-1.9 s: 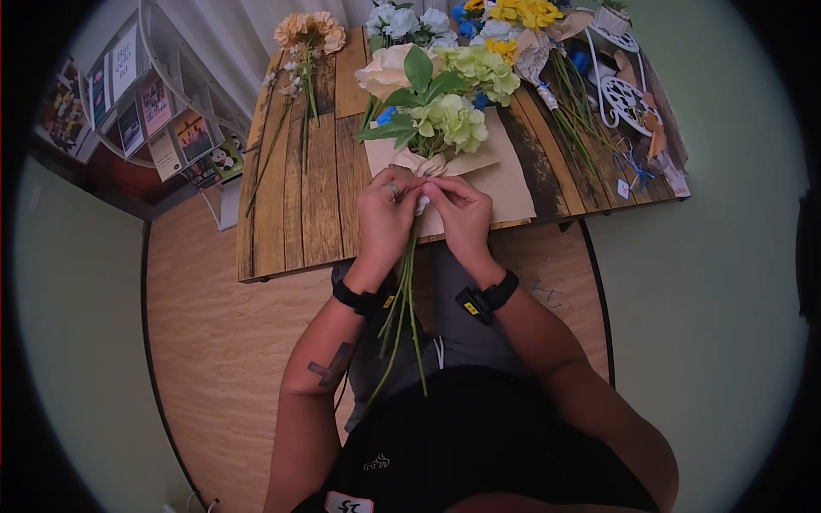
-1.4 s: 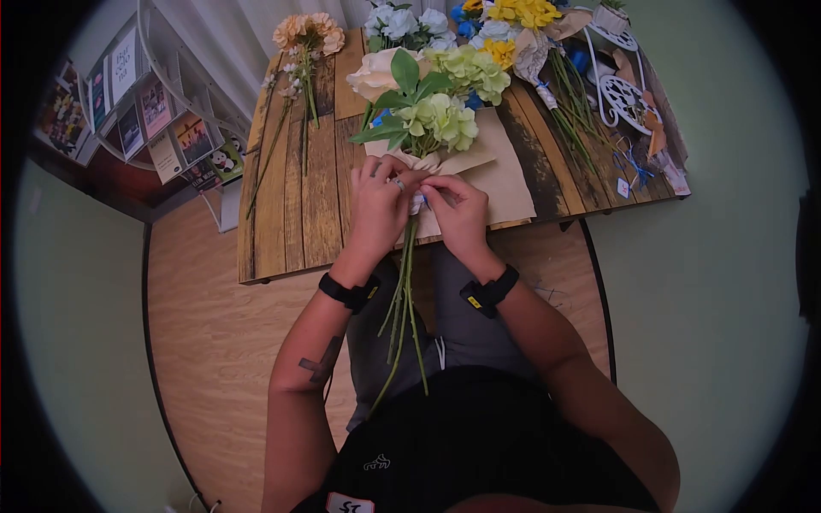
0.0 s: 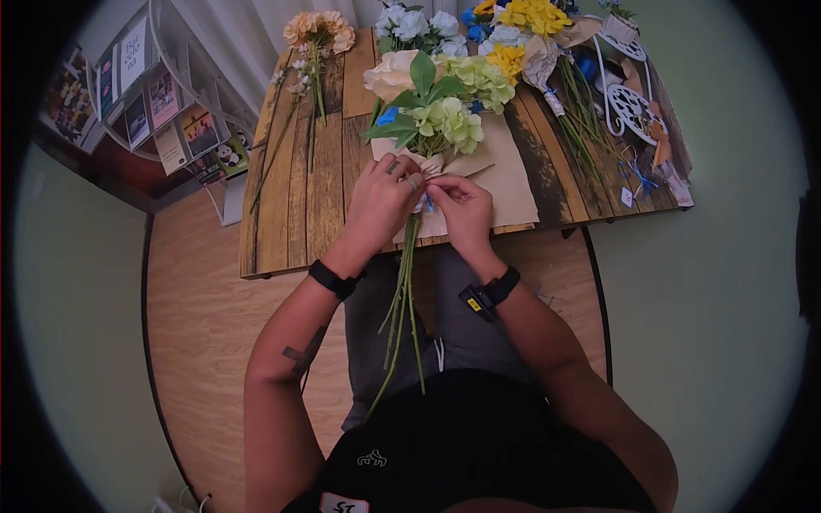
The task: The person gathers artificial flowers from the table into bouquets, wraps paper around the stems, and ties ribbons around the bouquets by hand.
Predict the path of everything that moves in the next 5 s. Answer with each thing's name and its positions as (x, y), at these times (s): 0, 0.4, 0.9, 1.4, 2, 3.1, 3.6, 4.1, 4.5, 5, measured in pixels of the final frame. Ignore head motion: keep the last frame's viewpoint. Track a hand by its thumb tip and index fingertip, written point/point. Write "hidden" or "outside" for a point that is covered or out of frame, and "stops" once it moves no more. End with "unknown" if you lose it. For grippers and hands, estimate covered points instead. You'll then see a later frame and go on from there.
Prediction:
wrapped bouquet of blue and cream roses with green hydrangeas: (430, 128) (434, 127) (436, 130) (443, 130) (443, 127) (446, 128) (448, 130) (444, 123) (433, 80) (422, 9)
thin blue ribbon: (427, 200) (425, 196) (423, 190) (424, 187) (424, 185) (425, 186) (424, 187) (418, 185) (412, 158) hidden
left hand: (417, 190)/(417, 185) (417, 196)/(415, 186) (416, 195)/(417, 187) (415, 192)/(415, 185) (413, 184)/(411, 185) (411, 183)/(412, 179) (411, 183)/(410, 182) (426, 202)/(412, 191) (418, 191)/(401, 163) (384, 216)/(366, 141)
right hand: (430, 189)/(430, 183) (427, 193)/(426, 188) (428, 192)/(427, 183) (428, 193)/(426, 184) (435, 187)/(435, 185) (436, 193)/(435, 187) (435, 193)/(436, 192) (434, 186)/(429, 184) (418, 169)/(411, 164) (389, 205)/(381, 172)

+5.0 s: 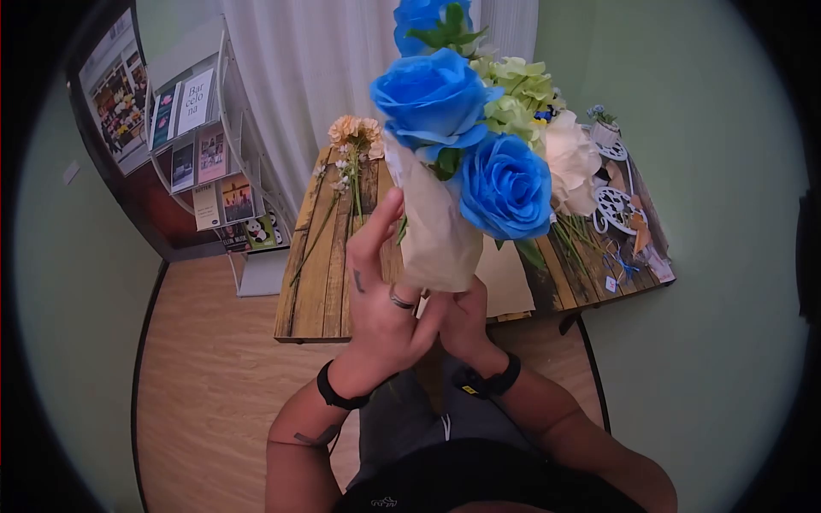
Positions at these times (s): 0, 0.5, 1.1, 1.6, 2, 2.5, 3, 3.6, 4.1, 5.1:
wrapped bouquet of blue and cream roses with green hydrangeas: (468, 173) (478, 173) (679, 167) (645, 137) (582, 94) (535, 110) (515, 116) (526, 116) stops
thin blue ribbon: hidden hidden (637, 216) (641, 187) hidden hidden hidden hidden hidden hidden
brown wrapping paper sheet: (500, 280) (500, 280) (500, 280) (500, 280) (500, 280) (500, 280) (500, 280) (500, 280) (468, 268) (470, 276)
left hand: (434, 281)/(437, 237) (521, 313)/(571, 257) (362, 351)/(352, 324) (361, 351)/(348, 327) (378, 348)/(363, 316) (377, 348)/(363, 313) (380, 346)/(364, 313) (404, 332)/(396, 308) (426, 327)/(419, 307) (414, 230)/(414, 211)
right hand: (428, 282)/(423, 260) (403, 291)/(396, 273) (637, 229)/(624, 217) (639, 193)/(631, 190) (597, 133)/(598, 130) (555, 134)/(561, 131) (539, 153)/(542, 148) (517, 281)/(519, 265) (520, 283)/(522, 268) (522, 282)/(521, 273)

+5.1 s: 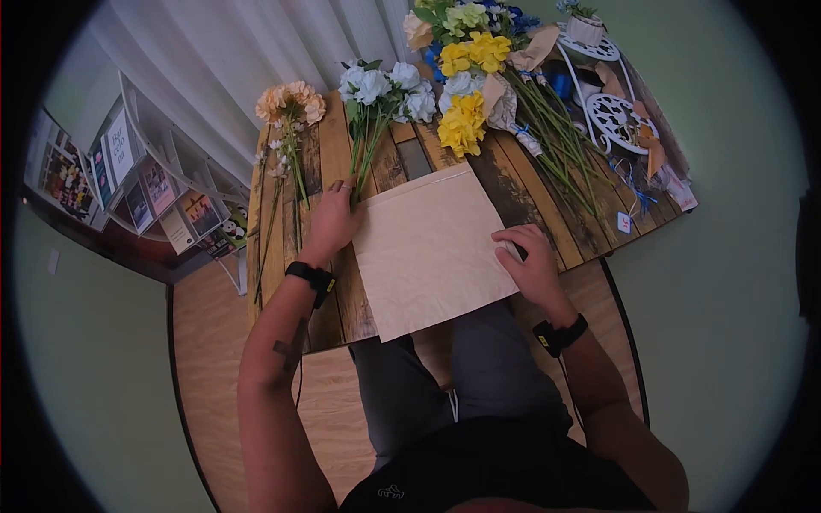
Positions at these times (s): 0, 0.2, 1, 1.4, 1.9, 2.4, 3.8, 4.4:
pale blue rose bunch: (371, 103) (365, 98) (364, 100) (367, 97) (356, 52) (380, 144) (534, 204) (515, 204)
white daisy stem: (272, 177) (272, 177) (272, 177) (272, 177) (272, 177) (272, 177) (270, 174) (215, 195)
left hand: (359, 206)/(355, 182) (349, 203)/(343, 190) (359, 197)/(346, 188) (342, 176)/(338, 175) (321, 209)/(320, 216) (394, 372)/(416, 370) (268, 243)/(262, 239) (254, 309)/(254, 311)
right hand: (502, 252)/(500, 239) (502, 252)/(500, 240) (502, 252)/(500, 241) (505, 250)/(504, 240) (529, 237)/(521, 233) (421, 305)/(399, 286) (503, 347)/(499, 315) (479, 358)/(472, 327)

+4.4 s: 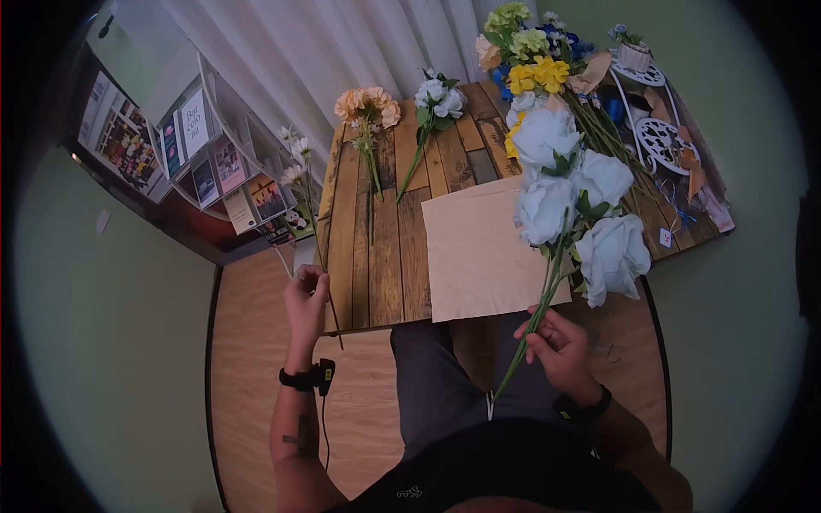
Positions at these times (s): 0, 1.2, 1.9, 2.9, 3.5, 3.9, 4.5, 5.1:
pale blue rose bunch: (571, 205) (559, 191) (587, 210) (523, 171) (538, 151) (528, 181) (491, 185) (476, 219)
white daisy stem: (299, 173) (558, 177) (581, 200) (602, 151) (654, 159) (666, 181) (594, 184) (452, 206)
white daisy stem with feathery leaves: (367, 141) (367, 141) (366, 142) (306, 191) (407, 171) (443, 149) (469, 145) (494, 143)
left hand: (325, 276)/(325, 279) (478, 344)/(477, 333) (369, 206)/(364, 205) (404, 344)/(393, 336) (473, 359)/(462, 348) (496, 370)/(489, 360) (502, 370)/(496, 366) (480, 355)/(471, 328)
right hand: (530, 337)/(528, 307) (528, 327)/(525, 305) (554, 326)/(552, 305) (534, 313)/(513, 305) (540, 320)/(522, 315) (522, 340)/(498, 329) (523, 334)/(501, 303) (511, 331)/(491, 314)

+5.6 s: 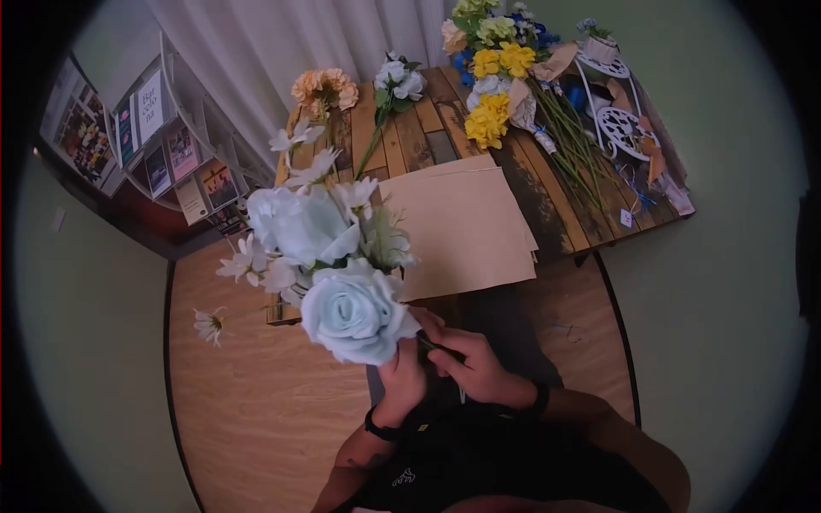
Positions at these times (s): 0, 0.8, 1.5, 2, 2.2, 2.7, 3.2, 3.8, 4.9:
pale blue rose bunch: (333, 272) (372, 252) (557, 157) (496, 154) (447, 162) (363, 186) (352, 213) (326, 234) (318, 187)
white daisy stem: (250, 276) (284, 276) (521, 132) (453, 143) (401, 157) (384, 273) (352, 213) (321, 243) (284, 184)
white daisy stem with feathery leaves: (366, 218) (354, 179) hidden hidden hidden (301, 64) (259, 117) (235, 145) (245, 99)
brown wrapping paper sheet: (459, 233) (459, 233) (454, 238) (409, 235) (397, 249) (487, 264) (412, 267) (402, 276) (420, 276)
left hand: (407, 327)/(422, 318) (424, 320)/(431, 313) (401, 258)/(382, 243) (372, 269)/(369, 256) (371, 264)/(381, 246) (317, 301)/(350, 254) (376, 312)/(380, 286) (301, 310)/(302, 269) (338, 322)/(369, 283)
right hand: (432, 357)/(425, 346) (450, 349)/(442, 361) (551, 293)/(529, 307) (516, 301)/(496, 317) (491, 314)/(470, 334) (468, 341)/(446, 365) (460, 327)/(437, 304) (450, 344)/(422, 328) (448, 317)/(436, 309)

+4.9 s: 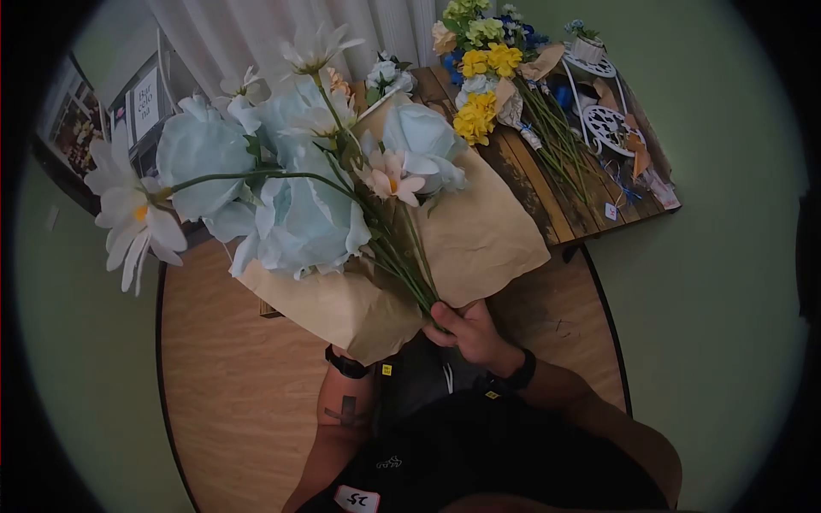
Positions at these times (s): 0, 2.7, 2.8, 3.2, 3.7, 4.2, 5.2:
pale blue rose bunch: (314, 180) (331, 166) (329, 178) (320, 185) (319, 195) (367, 212) (449, 234)
white daisy stem: (282, 177) (304, 192) (304, 191) (297, 207) (262, 245) (264, 238) (517, 342)
white daisy stem with feathery leaves: (246, 96) (284, 66) (267, 77) (265, 83) (266, 81) (420, 109) (543, 196)
brown wrapping paper sheet: (410, 263) (414, 251) (415, 254) (423, 247) (432, 258) (483, 282) (442, 352)
left hand: (332, 309)/(362, 272) (346, 291)/(362, 274) (353, 300)/(370, 280) (407, 326)/(395, 297) (419, 284)/(407, 271) (409, 321)/(389, 269) (418, 338)/(430, 298)
right hand: (438, 303)/(426, 295) (447, 309)/(432, 304) (444, 310)/(428, 310) (428, 315)/(419, 325) (421, 328)/(411, 314) (523, 195)/(475, 196) (485, 204)/(460, 175)

